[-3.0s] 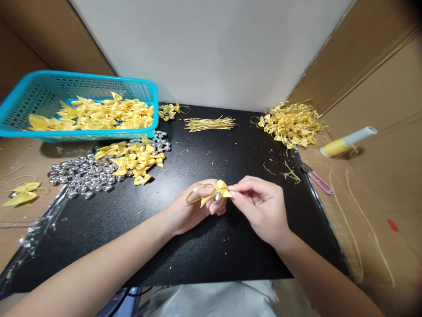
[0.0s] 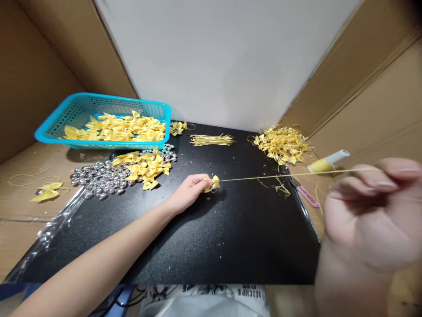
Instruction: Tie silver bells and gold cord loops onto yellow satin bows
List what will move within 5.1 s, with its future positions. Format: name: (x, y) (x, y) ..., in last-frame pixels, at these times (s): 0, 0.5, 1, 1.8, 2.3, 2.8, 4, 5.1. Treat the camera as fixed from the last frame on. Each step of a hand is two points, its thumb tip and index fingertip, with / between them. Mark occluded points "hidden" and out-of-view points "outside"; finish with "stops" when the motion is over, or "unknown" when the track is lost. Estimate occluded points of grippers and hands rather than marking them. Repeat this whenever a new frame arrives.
yellow satin bow with silver bell and gold loop: (214, 184) (214, 185) (219, 185) (224, 190) stops
needle with yellow thread: hidden hidden (283, 191) (231, 197) (229, 200) (229, 200) (228, 202) (225, 201)
left hand: (213, 182)/(206, 192) (214, 183)/(207, 193) (219, 183)/(213, 196) (224, 189)/(218, 206) (224, 191)/(218, 207) (224, 192)/(219, 205) (225, 193)/(214, 207) (224, 192)/(215, 208)

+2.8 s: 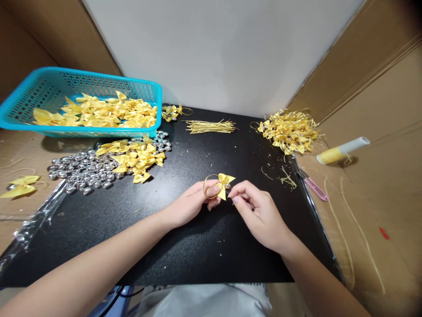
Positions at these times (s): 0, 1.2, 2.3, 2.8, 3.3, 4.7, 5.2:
yellow satin bow with silver bell and gold loop: (224, 185) (223, 185) (223, 184) (224, 186) (223, 187) (217, 188) (212, 183)
needle with yellow thread: (230, 195) (229, 198) (226, 196) (226, 196) (231, 201) (241, 190) (252, 190)
left hand: (225, 187)/(218, 201) (225, 188)/(213, 204) (224, 187)/(214, 205) (224, 191)/(214, 206) (225, 189)/(217, 205) (215, 192)/(207, 205) (212, 185)/(203, 196)
right hand: (234, 198)/(231, 203) (232, 199)/(229, 202) (229, 197)/(228, 203) (230, 197)/(228, 205) (233, 193)/(229, 191) (261, 185)/(257, 189) unknown

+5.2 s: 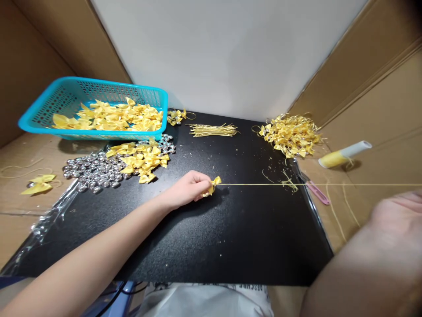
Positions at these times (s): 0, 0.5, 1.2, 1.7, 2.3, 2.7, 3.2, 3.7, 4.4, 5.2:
yellow satin bow with silver bell and gold loop: (214, 185) (214, 183) (209, 177) (206, 173) (206, 165) (203, 167) stops
needle with yellow thread: (251, 191) (262, 192) (261, 193) (280, 182) (248, 192) (250, 161) (222, 185) (227, 191) (227, 188) (219, 185)
left hand: (213, 186)/(205, 196) (213, 183)/(209, 196) (206, 178)/(204, 190) (206, 175)/(202, 185) (211, 174)/(212, 177) (214, 169)/(211, 188) (221, 174)/(227, 176) (231, 193)/(232, 206) (228, 187)/(223, 201) (220, 175)/(220, 184)

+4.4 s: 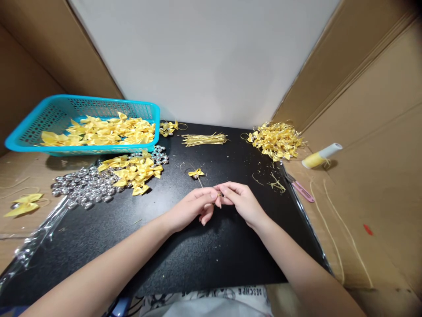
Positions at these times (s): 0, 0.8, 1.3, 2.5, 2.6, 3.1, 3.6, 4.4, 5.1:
needle with yellow thread: (220, 194) (212, 191) (211, 188) (213, 187) (213, 187) (215, 185) (211, 186) (217, 194) (218, 182)
left hand: (220, 193)/(216, 206) (213, 182)/(212, 190) (214, 184)/(213, 193) (212, 190)/(211, 197) (212, 189)/(209, 196) (213, 187)/(208, 196) (204, 186)/(202, 192) (213, 194)/(215, 189) (196, 184)/(191, 189)
right hand: (218, 187)/(215, 190) (215, 191)/(212, 191) (212, 192)/(208, 187) (216, 190)/(216, 192) (216, 191)/(217, 193) (219, 187)/(222, 188) (218, 190)/(222, 195) (222, 186)/(224, 192) (236, 179)/(239, 184)

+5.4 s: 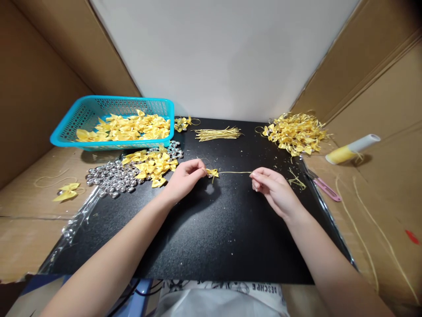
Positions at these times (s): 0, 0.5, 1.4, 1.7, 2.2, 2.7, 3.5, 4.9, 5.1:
yellow satin bow with silver bell and gold loop: (212, 173) (211, 173) (206, 179) (210, 179) stops
needle with yellow thread: (233, 173) (232, 176) (235, 172) (242, 171) (244, 171) (244, 174) (232, 176) (213, 176) (213, 175)
left hand: (207, 173)/(201, 177) (206, 173)/(198, 171) (201, 165)/(195, 174) (199, 173)/(196, 175) (197, 178)/(196, 176) (199, 178)/(196, 175) (206, 175)/(201, 175) (211, 176)/(210, 177) (210, 176)/(209, 179)
right hand: (251, 173)/(253, 179) (247, 176)/(250, 181) (262, 170)/(265, 174) (268, 168)/(271, 172) (271, 166)/(274, 169) (275, 170)/(275, 173) (239, 176)/(235, 173) (213, 175)/(214, 181) (212, 174)/(213, 180)

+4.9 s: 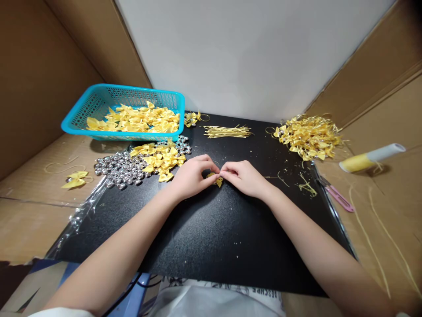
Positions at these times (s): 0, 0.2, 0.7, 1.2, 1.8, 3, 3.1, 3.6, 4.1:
needle with yellow thread: (221, 174) (221, 174) (219, 173) (221, 168) (220, 171) (219, 168) (219, 168) (219, 168) (222, 164)
left hand: (219, 175)/(218, 176) (219, 174)/(216, 177) (216, 174)/(214, 177) (211, 167)/(211, 170) (208, 178)/(206, 181) (217, 175)/(217, 174) (217, 174)/(217, 174) (216, 173)/(215, 176) (218, 173)/(214, 178)
right hand: (221, 174)/(222, 179) (221, 173)/(221, 179) (221, 172)/(221, 179) (223, 169)/(224, 175) (223, 170)/(224, 176) (220, 167)/(220, 173) (220, 167)/(219, 173) (221, 166)/(223, 172) (227, 158)/(228, 165)

